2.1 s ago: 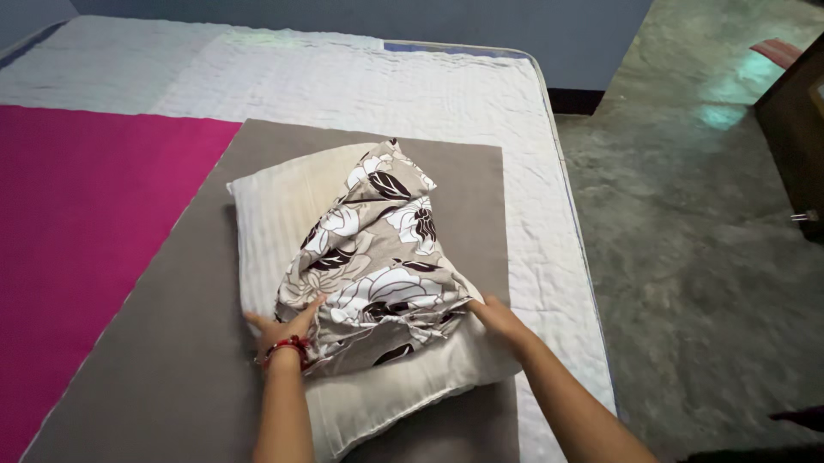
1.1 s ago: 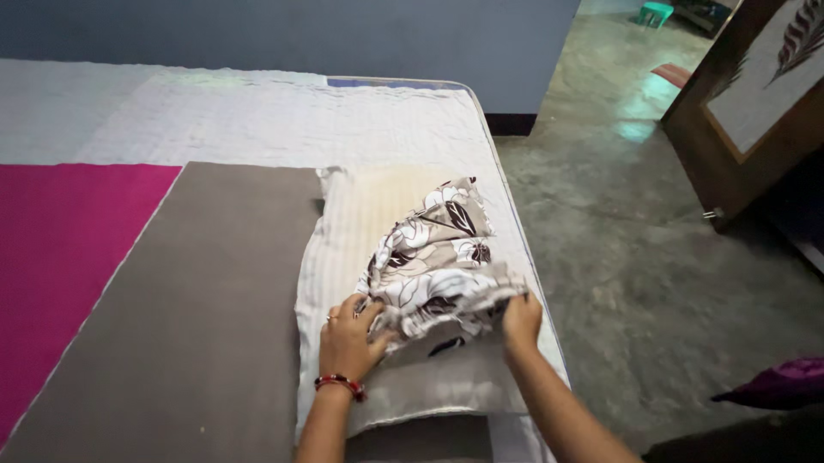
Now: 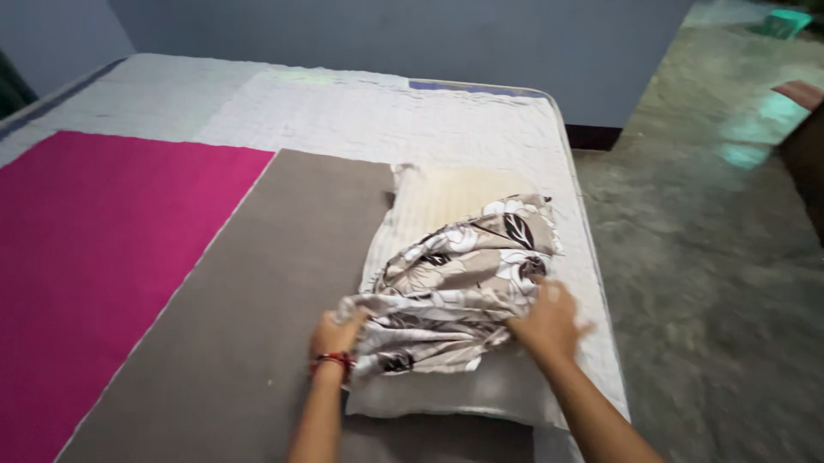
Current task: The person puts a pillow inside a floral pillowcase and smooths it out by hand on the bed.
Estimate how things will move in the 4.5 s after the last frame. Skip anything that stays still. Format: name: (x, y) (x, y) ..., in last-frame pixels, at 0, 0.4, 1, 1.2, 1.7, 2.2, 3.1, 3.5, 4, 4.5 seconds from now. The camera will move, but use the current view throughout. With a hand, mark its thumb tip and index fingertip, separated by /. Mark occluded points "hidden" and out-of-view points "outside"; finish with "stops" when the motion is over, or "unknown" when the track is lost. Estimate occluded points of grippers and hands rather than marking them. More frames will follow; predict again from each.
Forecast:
cream pillow: (451, 296) (439, 282) (398, 311) (398, 311) (398, 311) (398, 311) (398, 311) (398, 311) (418, 321) (495, 309)
floral pillowcase: (451, 289) (438, 281) (380, 292) (371, 290) (389, 355) (363, 74) (379, 265) (384, 273) (384, 264) (369, 299)
left hand: (365, 314)/(339, 321) (358, 311)/(341, 322) (287, 307)/(273, 294) (285, 270)/(248, 274) (297, 325)/(282, 299) (215, 121)/(176, 91) (269, 369)/(264, 371) (292, 387)/(280, 337) (315, 324)/(293, 333) (275, 372)/(266, 384)
right hand: (514, 327)/(538, 287) (510, 312)/(532, 269) (453, 289)/(445, 266) (438, 298)/(446, 273) (483, 377)/(462, 380) (467, 111)/(464, 67) (476, 349)/(452, 314) (483, 375)/(480, 308) (477, 373)/(483, 336) (576, 343)/(590, 335)

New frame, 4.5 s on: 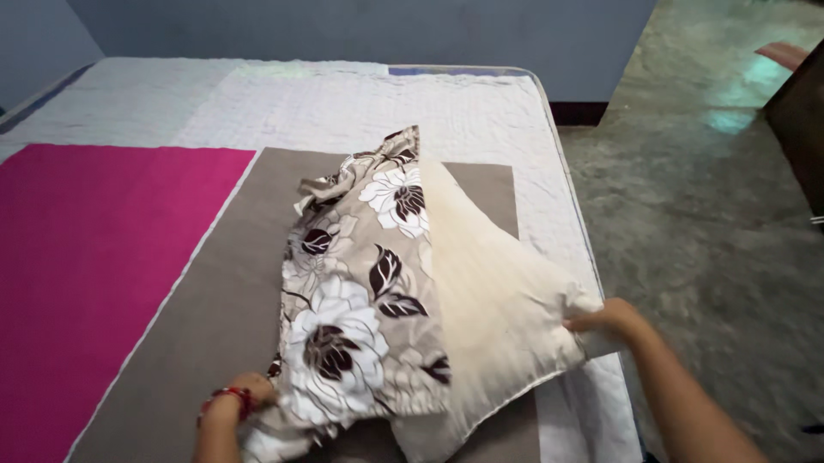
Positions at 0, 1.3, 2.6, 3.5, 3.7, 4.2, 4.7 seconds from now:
cream pillow: (470, 302) (586, 195) (454, 249) (451, 248) (453, 243) (451, 259) (454, 269)
floral pillowcase: (360, 296) (376, 318) (328, 347) stops
left hand: (269, 375)/(261, 388) (447, 365)/(435, 341) (451, 358)/(423, 289) (451, 352)/(423, 284) (452, 352)/(421, 286) (408, 300)/(365, 290) (385, 300)/(381, 316)
right hand: (570, 326)/(584, 318) (662, 204)/(691, 196) (456, 363)/(448, 292) (454, 358)/(448, 289) (454, 356)/(449, 288) (455, 355)/(455, 291) (451, 308)/(465, 298)

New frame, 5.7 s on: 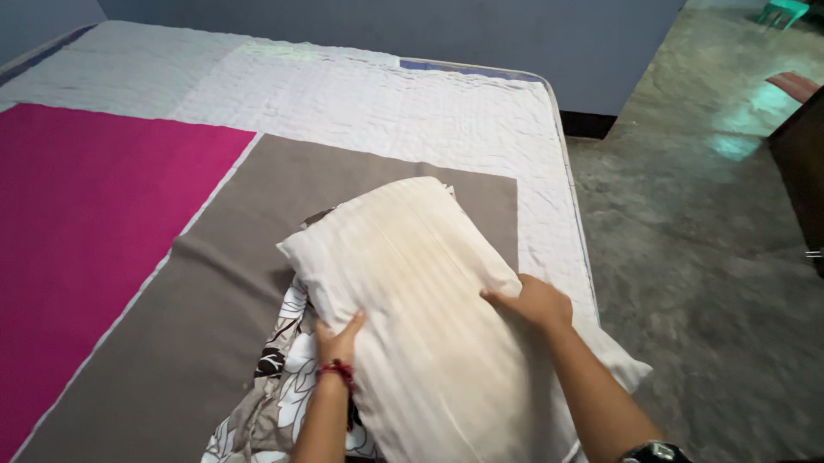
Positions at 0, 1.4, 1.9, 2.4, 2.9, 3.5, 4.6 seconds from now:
cream pillow: (438, 328) (451, 353) (445, 348) (449, 340) (436, 327) (436, 349) (462, 364)
left hand: (362, 313)/(321, 316) (378, 330)/(372, 333) (372, 305)/(355, 313) (367, 290)/(352, 255) (361, 345)/(368, 326) (300, 327)/(285, 335) (371, 291)/(364, 291)
right hand: (482, 299)/(524, 282) (438, 298)/(432, 277) (429, 317)/(448, 287) (489, 272)/(513, 261) (455, 198)/(477, 187) (371, 280)/(390, 231) (388, 318)/(396, 268)

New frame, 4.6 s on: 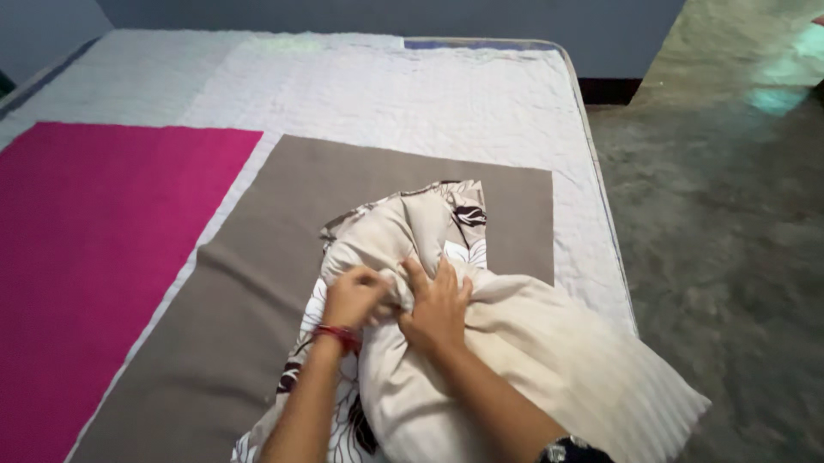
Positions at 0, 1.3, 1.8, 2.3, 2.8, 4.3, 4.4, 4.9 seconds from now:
floral pillowcase: (315, 341) (301, 244) (295, 202) (313, 221) (316, 218) (318, 156) (348, 190) (333, 204)
left hand: (384, 284)/(377, 284) (343, 335)/(320, 298) (225, 143)/(224, 154) (305, 184)/(300, 201) (279, 178)/(289, 170) (299, 115)/(298, 120) (320, 157)/(314, 157) (372, 243)/(374, 239)
right hand: (403, 311)/(407, 259) (425, 301)/(439, 262) (424, 304)/(434, 264) (420, 304)/(429, 264) (424, 307)/(428, 267) (372, 351)/(381, 271) (368, 349)/(378, 270) (368, 338)/(382, 257)

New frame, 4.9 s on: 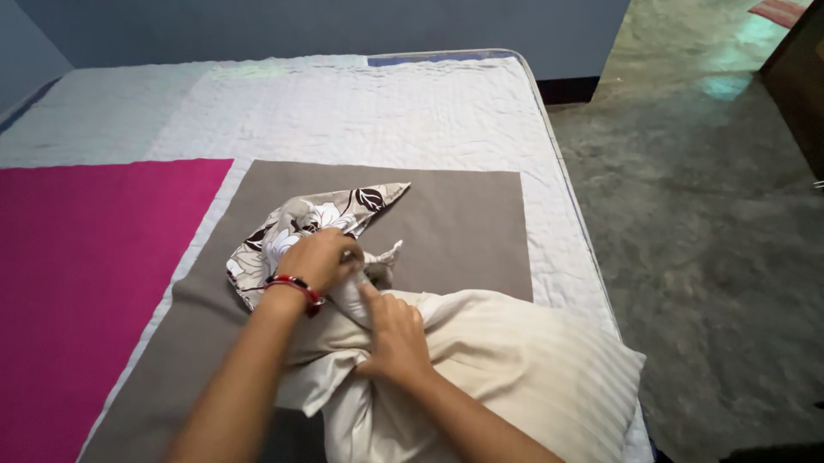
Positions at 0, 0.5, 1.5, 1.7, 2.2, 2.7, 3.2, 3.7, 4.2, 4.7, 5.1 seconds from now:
cream pillow: (463, 373) (469, 369) (459, 378) (464, 378) (469, 375) (487, 373) (482, 370) (473, 365) (476, 367) (497, 366) (487, 371)
floral pillowcase: (306, 231) (312, 238) (313, 247) (320, 246) (331, 269) (341, 301) (343, 306) (279, 239) (314, 273) (345, 281) (329, 286)
left hand: (353, 266)/(355, 262) (332, 267)/(343, 260) (236, 308)/(223, 306) (303, 321)/(283, 330) (355, 336)/(319, 327) (416, 340)/(413, 328) (261, 259)/(265, 284) (148, 192)/(139, 181) (367, 279)/(334, 263) (469, 363)/(464, 358) (400, 248)/(380, 221)
right hand: (357, 363)/(363, 279) (360, 347)/(365, 260) (373, 333)/(393, 256) (368, 322)/(399, 254) (376, 325)/(400, 257) (416, 311)/(420, 271) (403, 338)/(403, 313) (395, 343)/(397, 320) (396, 334)/(397, 319) (384, 342)/(413, 305) (379, 328)/(399, 304)

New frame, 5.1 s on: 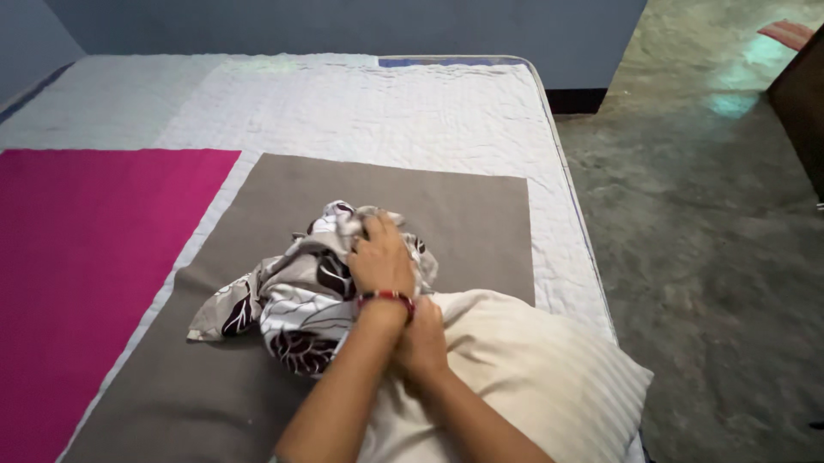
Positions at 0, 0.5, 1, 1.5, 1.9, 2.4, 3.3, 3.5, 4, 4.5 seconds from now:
cream pillow: (483, 373) (484, 370) (415, 315) (467, 346) (490, 365) (521, 368) (490, 353) (488, 348) (478, 346) (421, 329)
floral pillowcase: (328, 283) (335, 282) (365, 145) (385, 251) (362, 281) (394, 271) (391, 277) (381, 271) (359, 282) (317, 242)
left hand: (400, 248)/(381, 220) (461, 314)/(454, 282) (301, 260)/(252, 232) (381, 408)/(372, 398) (427, 293)/(404, 262) (538, 364)/(523, 356) (376, 392)/(365, 385) (378, 386)/(367, 357) (434, 300)/(430, 277) (375, 194)/(379, 197)
right hand: (376, 327)/(397, 303) (371, 336)/(395, 300) (376, 211)/(422, 157) (426, 243)/(438, 230) (432, 306)/(416, 293) (430, 299)/(415, 290) (428, 258)/(427, 252) (424, 290)/(425, 280) (496, 293)/(515, 258) (393, 239)/(391, 240)

